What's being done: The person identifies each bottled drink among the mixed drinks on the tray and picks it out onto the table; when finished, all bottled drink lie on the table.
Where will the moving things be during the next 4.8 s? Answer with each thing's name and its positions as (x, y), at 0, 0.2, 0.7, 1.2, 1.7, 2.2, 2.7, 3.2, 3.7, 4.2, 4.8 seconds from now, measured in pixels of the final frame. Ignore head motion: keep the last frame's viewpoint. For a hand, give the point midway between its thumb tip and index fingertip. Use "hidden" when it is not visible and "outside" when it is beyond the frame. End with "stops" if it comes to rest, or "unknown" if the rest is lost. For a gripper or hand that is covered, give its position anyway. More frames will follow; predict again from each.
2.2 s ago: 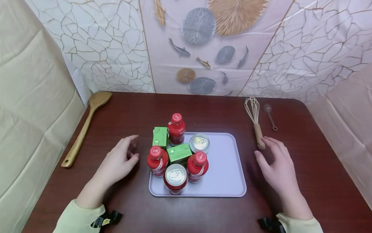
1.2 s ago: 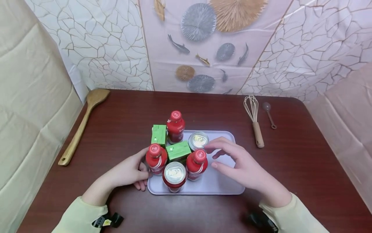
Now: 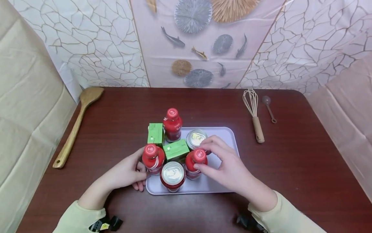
red drink bottle: (196, 164) (196, 165) (199, 164) (206, 162) (221, 150) (235, 134) (247, 126) (249, 125) (247, 125) (247, 124) (242, 127)
right hand: (199, 159) (199, 159) (202, 158) (209, 157) (226, 141) (245, 123) (259, 113) (261, 113) (259, 114) (261, 109) (249, 114)

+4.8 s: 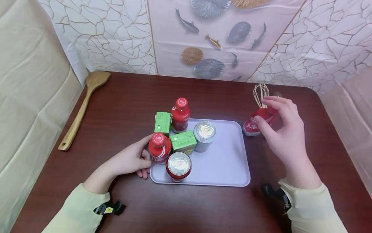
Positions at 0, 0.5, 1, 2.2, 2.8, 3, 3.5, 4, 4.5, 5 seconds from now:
red drink bottle: (160, 148) (160, 148) (160, 148) (160, 148) (158, 146) (157, 146) (166, 141) (212, 142) (243, 140) (262, 139)
right hand: (263, 109) (225, 118) (182, 133) (160, 142) (158, 139) (157, 137) (171, 132) (220, 131) (253, 127) (274, 125)

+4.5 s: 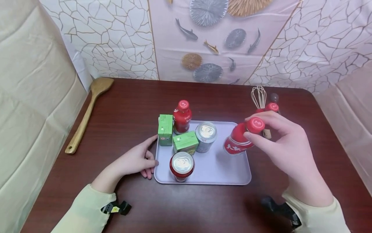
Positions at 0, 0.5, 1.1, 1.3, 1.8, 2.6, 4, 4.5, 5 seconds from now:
red drink bottle: (241, 138) (259, 137) (263, 139) stops
red drink bottle: (183, 117) (183, 117) (183, 117) (183, 117) (183, 117) (183, 117) (181, 116) (181, 116) (193, 114)
right hand: (250, 125) (270, 124) (274, 127) (274, 127) (274, 124) (262, 111) (185, 110) (185, 109) (199, 104)

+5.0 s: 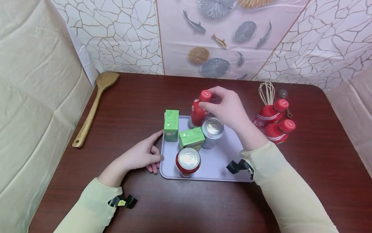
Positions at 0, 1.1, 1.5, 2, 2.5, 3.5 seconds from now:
red drink bottle: (200, 110) (232, 120) (246, 136) (267, 153) (279, 157) (276, 158)
right hand: (206, 100) (239, 112) (255, 127) (280, 146) (294, 148) (290, 149)

